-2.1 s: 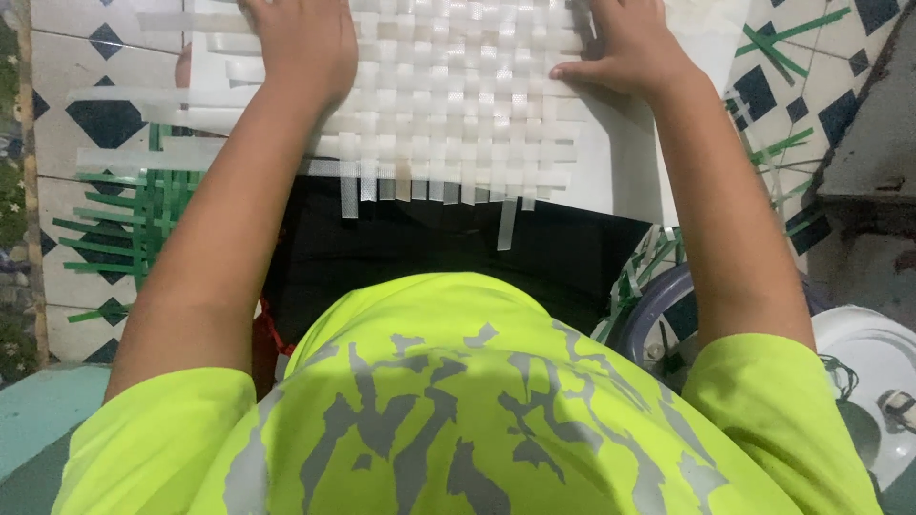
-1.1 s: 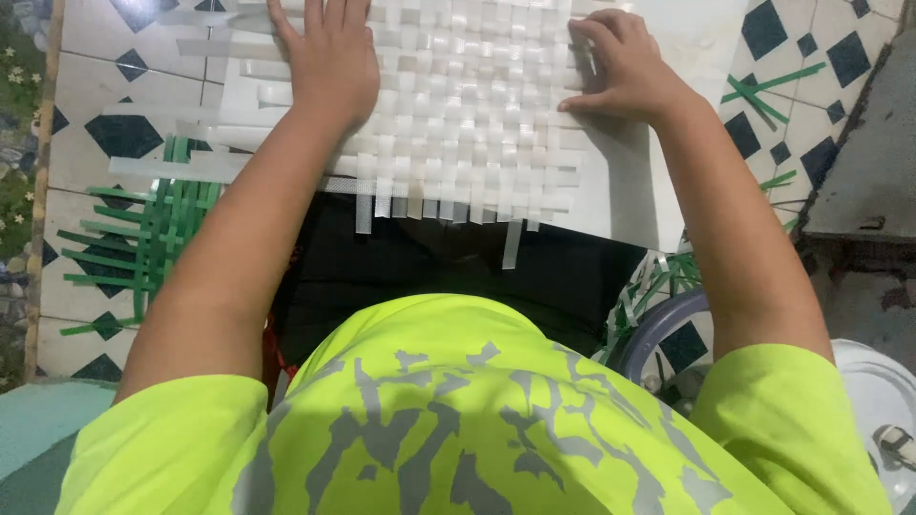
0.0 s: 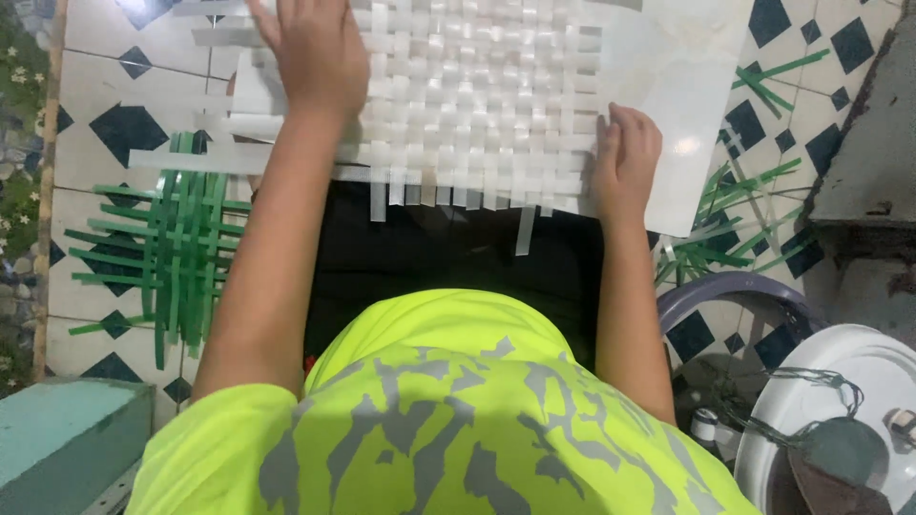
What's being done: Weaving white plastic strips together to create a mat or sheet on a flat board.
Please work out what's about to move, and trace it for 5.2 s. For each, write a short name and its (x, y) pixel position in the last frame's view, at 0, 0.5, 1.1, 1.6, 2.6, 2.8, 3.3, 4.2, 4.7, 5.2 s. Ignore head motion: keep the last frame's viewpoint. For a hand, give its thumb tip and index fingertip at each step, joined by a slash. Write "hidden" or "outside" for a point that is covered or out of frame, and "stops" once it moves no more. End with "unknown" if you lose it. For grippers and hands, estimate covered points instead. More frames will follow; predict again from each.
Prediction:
woven white plastic mat: (465, 83) (474, 88) (474, 88) (480, 90) (479, 85) (480, 85) (477, 85) (447, 92) stops
left hand: (339, 16)/outside (423, 95)/(414, 44) (419, 93)/(414, 44) (420, 95)/(414, 46) (422, 97)/(414, 45) (424, 102)/(417, 50) (423, 101)/(417, 52) outside outside outside
right hand: (619, 128)/(611, 105) (579, 141)/(579, 121) (578, 155)/(570, 138) (583, 149)/(576, 140) (596, 151)/(593, 131) (597, 151)/(593, 131) (598, 150)/(594, 130) (478, 77)/(479, 32) stops

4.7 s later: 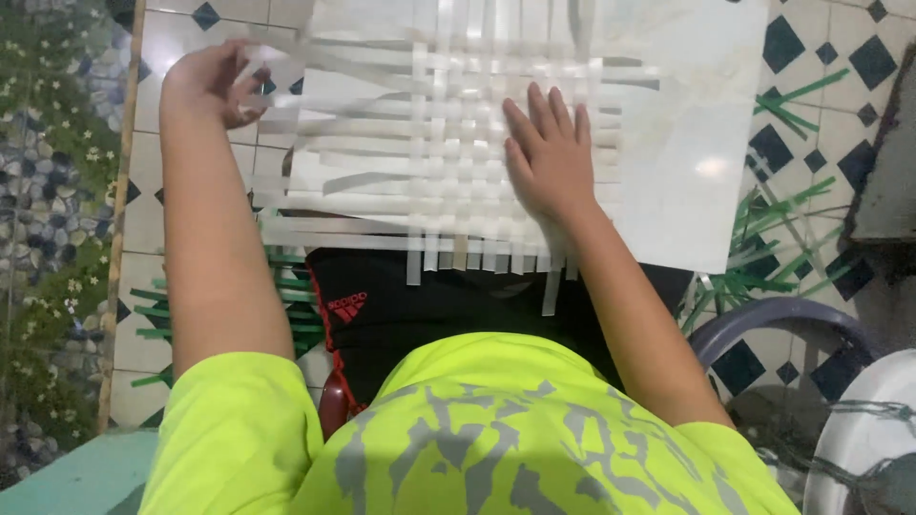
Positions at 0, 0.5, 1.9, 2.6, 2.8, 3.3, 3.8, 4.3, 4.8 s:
left hand: (235, 35)/(247, 48) (203, 35)/(216, 36) (435, 98)/(422, 52) (431, 105)/(404, 82) (424, 98)/(399, 87) (411, 95)/(399, 80) (388, 54)/(378, 48) (351, 53)/(346, 71) (421, 81)/(398, 51)
right hand: (510, 139)/(506, 100) (509, 139)/(503, 101) (507, 144)/(503, 108) (594, 112)/(597, 89) (595, 114)/(597, 95) (597, 108)/(601, 89) (536, 125)/(522, 88) (536, 123)/(523, 85) (559, 100)/(590, 54)

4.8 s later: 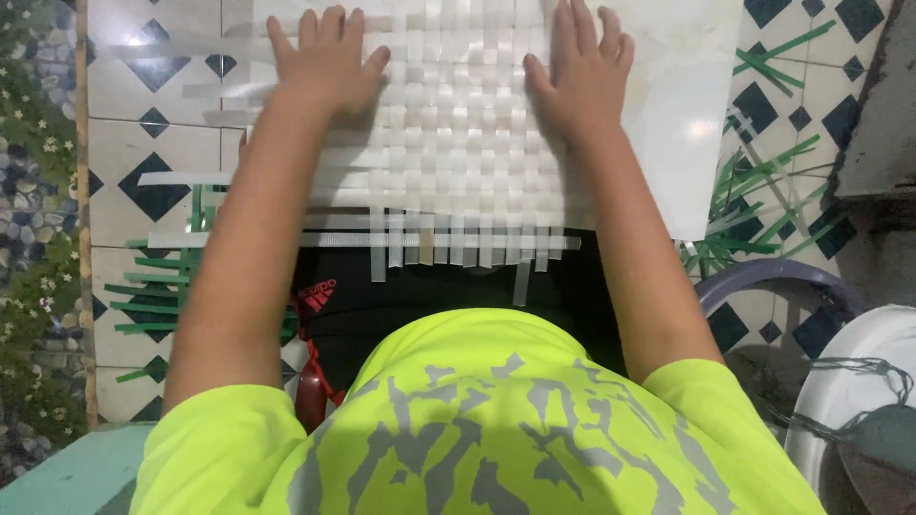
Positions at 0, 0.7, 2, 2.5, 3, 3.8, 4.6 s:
woven white plastic mat: (451, 122) (459, 121) (467, 112) (473, 114) (460, 60) (460, 29) hidden
left hand: (381, 45)/(355, 12) (389, 55)/(354, 2) (391, 57)/(379, 6) (401, 56)/(390, 2) (344, 11)/outside (386, 44)/outside unknown
right hand: (531, 60)/(562, 7) (537, 56)/(583, 2) (601, 31)/(595, 37) (622, 34)/(614, 41) (706, 113)/(699, 97) (709, 134)/(695, 115) (713, 134)/(700, 113)

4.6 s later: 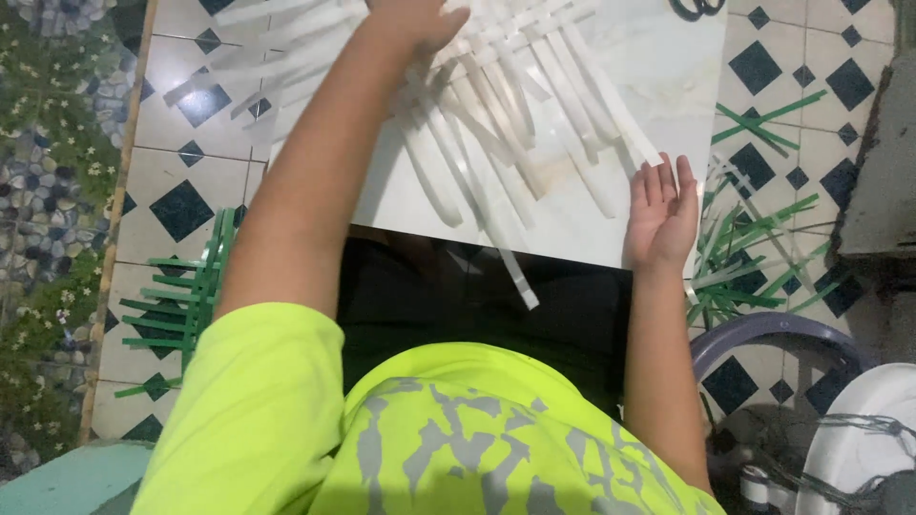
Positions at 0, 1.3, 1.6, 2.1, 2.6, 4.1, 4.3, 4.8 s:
woven white plastic mat: hidden (362, 75) (358, 88) (352, 69) (355, 69) (382, 101) (377, 101) (364, 126)
right hand: (693, 178)/(681, 160) (572, 213)/(627, 180) (478, 147)/(472, 101) (460, 105)/(456, 69) (457, 109)/(452, 73) (596, 264)/(595, 263) (614, 273)/(613, 273) (634, 346)/(630, 348)

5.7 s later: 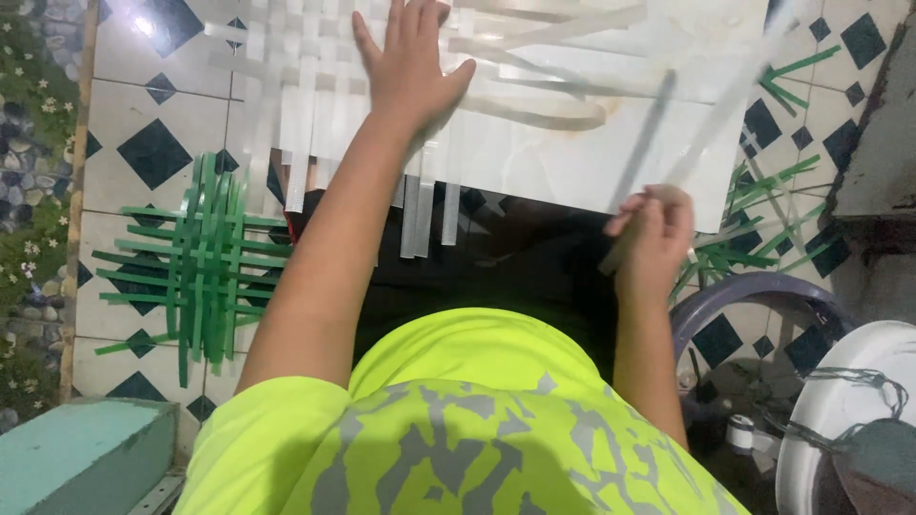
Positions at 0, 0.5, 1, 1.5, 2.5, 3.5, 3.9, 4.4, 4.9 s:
woven white plastic mat: (358, 40) (355, 27) (343, 3) (347, 6) (363, 22) (348, 49) stops
single white plastic strip: (711, 126) (680, 34) outside outside hidden (685, 123) (627, 115) (624, 107) (514, 110)
left hand: (470, 61)/(446, 10) (458, 57)/(442, 11) (461, 48)/outside (453, 48)/outside (449, 36)/outside (446, 101)/(433, 38) (453, 102)/(433, 37) (413, 80)/(441, 44) (447, 83)/(454, 55)
right hand: (651, 204)/(646, 196) (619, 108)/(620, 125) outside outside outside/(857, 93) (665, 178)/(657, 156) (618, 152)/(617, 134) (617, 137)/(626, 122) (507, 126)/(527, 111)

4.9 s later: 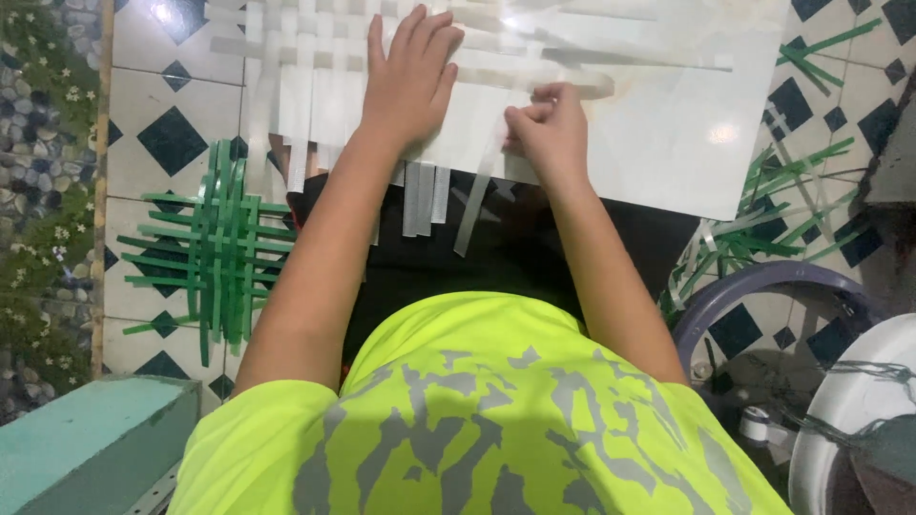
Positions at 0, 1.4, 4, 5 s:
single white plastic strip: (518, 93) (513, 72) (520, 59) (540, 54)
left hand: (450, 65)/(457, 36) (503, 25)/(480, 27) (477, 9)/outside outside
right hand: (511, 110)/(532, 93) (518, 81)/(529, 74) (500, 100)/(505, 83) (506, 109)/(514, 92)

